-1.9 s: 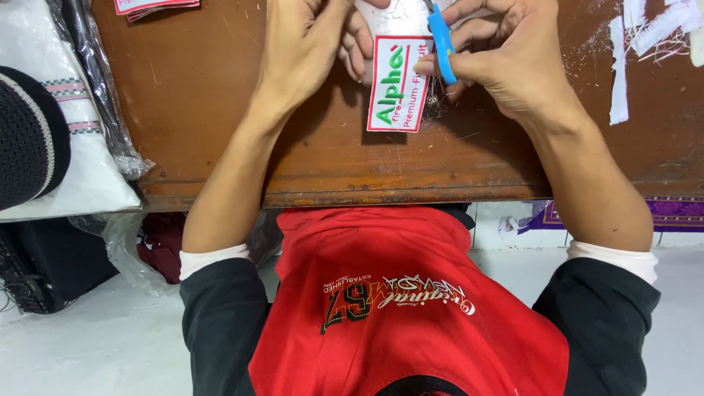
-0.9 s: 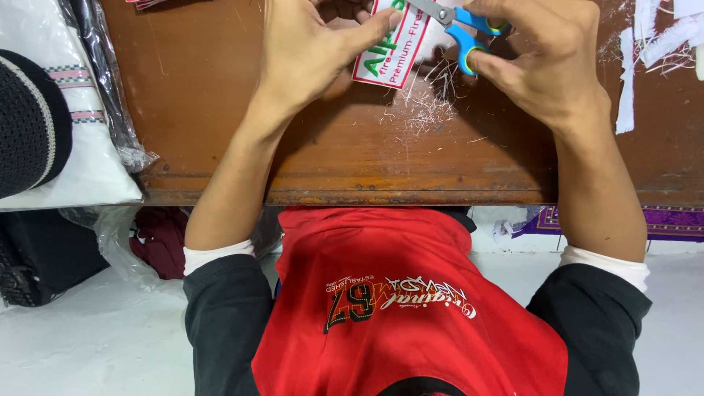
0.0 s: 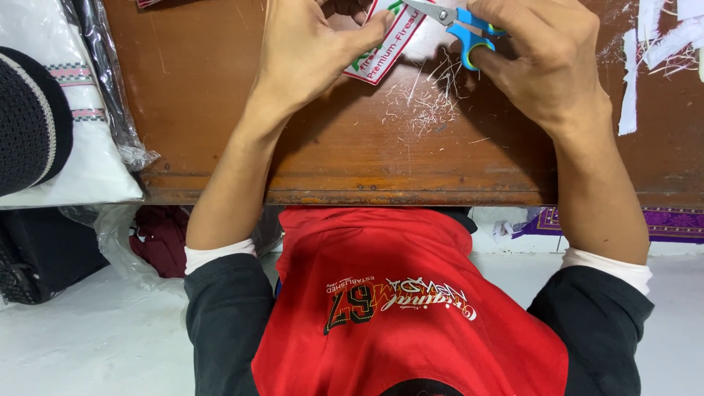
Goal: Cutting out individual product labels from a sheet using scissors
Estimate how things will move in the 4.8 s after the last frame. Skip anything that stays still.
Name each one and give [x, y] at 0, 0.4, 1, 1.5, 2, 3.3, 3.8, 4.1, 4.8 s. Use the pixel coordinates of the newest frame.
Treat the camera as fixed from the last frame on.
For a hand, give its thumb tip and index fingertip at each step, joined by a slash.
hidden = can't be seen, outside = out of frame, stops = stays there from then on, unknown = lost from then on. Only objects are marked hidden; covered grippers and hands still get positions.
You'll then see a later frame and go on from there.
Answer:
white Alpha label with red border: [392, 38] [386, 41] [382, 40] [441, 54] [432, 56] [433, 45] [418, 15] [410, 4] [411, 8]
blue-handled scissors: [456, 22] [456, 27] [484, 19] [482, 20] [499, 14] [500, 11] [501, 20] [457, 51] [454, 41]
left hand: [382, 16]/[357, 23] [374, 25]/[357, 20] [369, 12]/[363, 18] [433, 39]/[420, 15] [436, 20]/[443, 2] [438, 14]/[436, 21] outside outside outside
right hand: [485, 36]/[478, 8] [485, 38]/[476, 13] [484, 29]/[506, 29] [447, 36]/[478, 14] [460, 27]/[491, 12] [460, 20]/outside [468, 55]/[484, 27] [451, 100]/[461, 71] [453, 83]/[457, 65]

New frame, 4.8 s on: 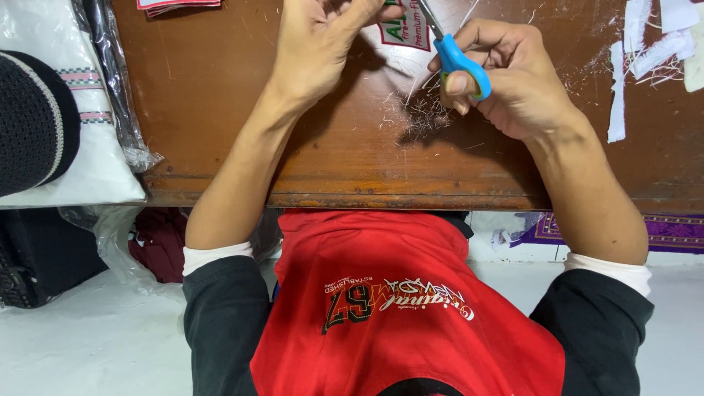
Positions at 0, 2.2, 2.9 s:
white Alpha label with red border: [405, 17] [466, 29] [432, 24]
blue-handled scissors: [445, 47] [529, 23] [478, 28]
left hand: outside/[383, 6] [449, 53]/[446, 14] [435, 30]/[435, 7]
right hand: [445, 87]/[449, 70] [491, 5]/[525, 14] [458, 37]/[478, 11]

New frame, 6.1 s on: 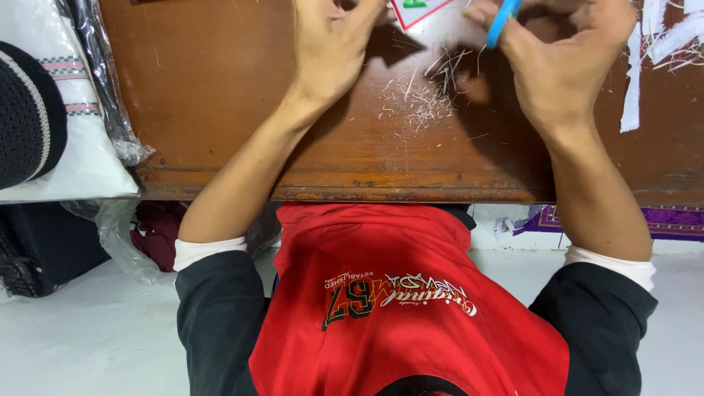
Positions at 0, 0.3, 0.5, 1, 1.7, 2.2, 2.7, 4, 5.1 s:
white Alpha label with red border: [420, 7] [454, 20] [460, 15] [472, 5] [444, 9] outside [460, 48] [478, 47] outside
blue-handled scissors: [504, 17] [499, 18] [505, 15] [518, 10] [515, 9] [535, 3] [508, 10] outside [455, 44]
left hand: outside/[378, 9] [428, 8]/[436, 5] [417, 21]/[431, 19] [447, 43]/[437, 9] outside/[406, 18] [422, 17]/outside [421, 42]/[416, 20] [446, 27]/[447, 11] outside
right hand: [465, 5]/[497, 27] outside unknown

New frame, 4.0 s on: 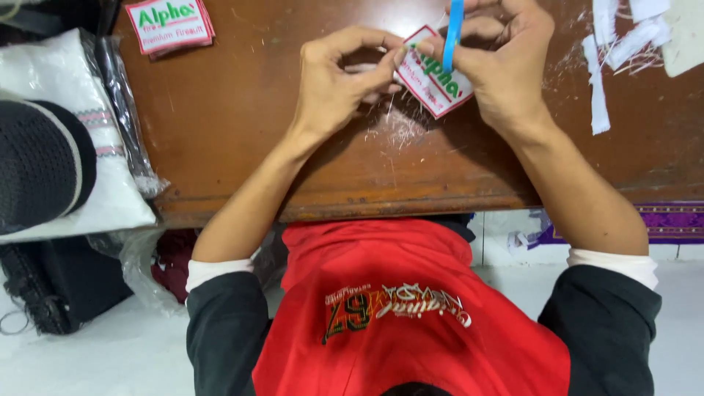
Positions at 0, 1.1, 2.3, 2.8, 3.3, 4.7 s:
white Alpha label with red border: [435, 73] [404, 28] [400, 23] [417, 42] [459, 30] [420, 66]
blue-handled scissors: [454, 22] [412, 72] [408, 69] outside [489, 22] [457, 24]
left hand: [403, 59]/[403, 47] [369, 32]/[359, 18] [358, 29]/[354, 20] [379, 42]/[377, 34] [396, 63]/[398, 85] [399, 55]/[394, 40]
right hand: [417, 44]/[455, 9] [411, 115]/[426, 100] [412, 108]/[415, 91] outside [461, 9]/outside [416, 57]/[443, 22]

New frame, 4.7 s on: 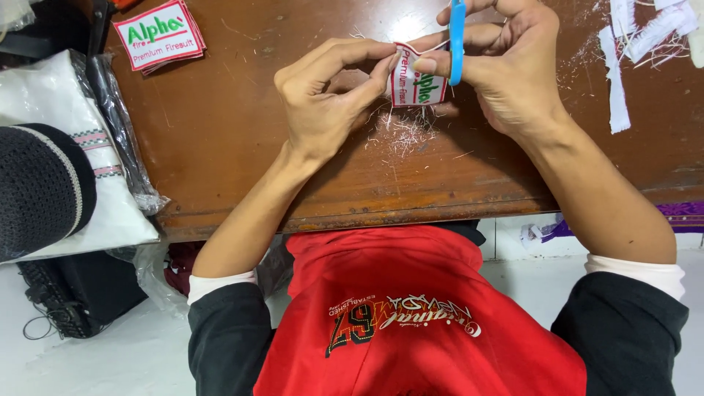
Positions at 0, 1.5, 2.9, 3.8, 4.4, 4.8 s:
white Alpha label with red border: [419, 75] [382, 65] [370, 59] [397, 104] [375, 85] [380, 74]
blue-handled scissors: [458, 26] [494, 21] [403, 89] [437, 40] [455, 23] [454, 31]
left hand: [395, 64]/[388, 49] [347, 40]/[341, 30] [342, 40]/[332, 32] [385, 67]/[379, 64] [386, 60]/[390, 52] [399, 67]/[387, 44]
right hand: [414, 64]/[442, 25] [446, 78]/[497, 21] [408, 129]/[409, 113] [403, 78]/[446, 43] [409, 61]/[450, 33] [411, 57]/[454, 27]

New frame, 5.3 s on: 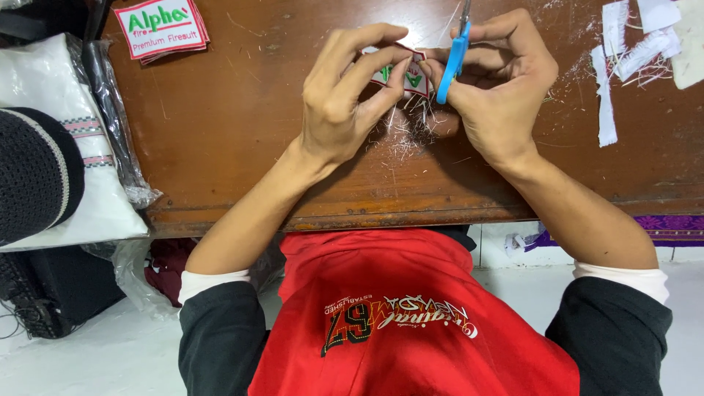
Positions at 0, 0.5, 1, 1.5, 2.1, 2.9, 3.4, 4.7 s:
white Alpha label with red border: [396, 73] [394, 80] [375, 72] [373, 72] [387, 76] [413, 79] [416, 84] [402, 18]
blue-handled scissors: [459, 45] [455, 37] [437, 91] [433, 87] [456, 34] [465, 28] [453, 34] [416, 74]
left hand: [406, 64]/[402, 51] [402, 66]/[402, 58] [380, 50]/[377, 45] [376, 48]/[373, 44] [387, 55]/[387, 49] [399, 78]/[393, 20] [408, 75]/[392, 21] [372, 39]/[362, 6]
right hand: [420, 65]/[461, 37] [414, 68]/[461, 36] [439, 140]/[451, 113] [437, 132]/[448, 109] [425, 87]/[462, 47] [431, 72]/[473, 31] [418, 71]/[457, 37] [421, 112]/[409, 101]

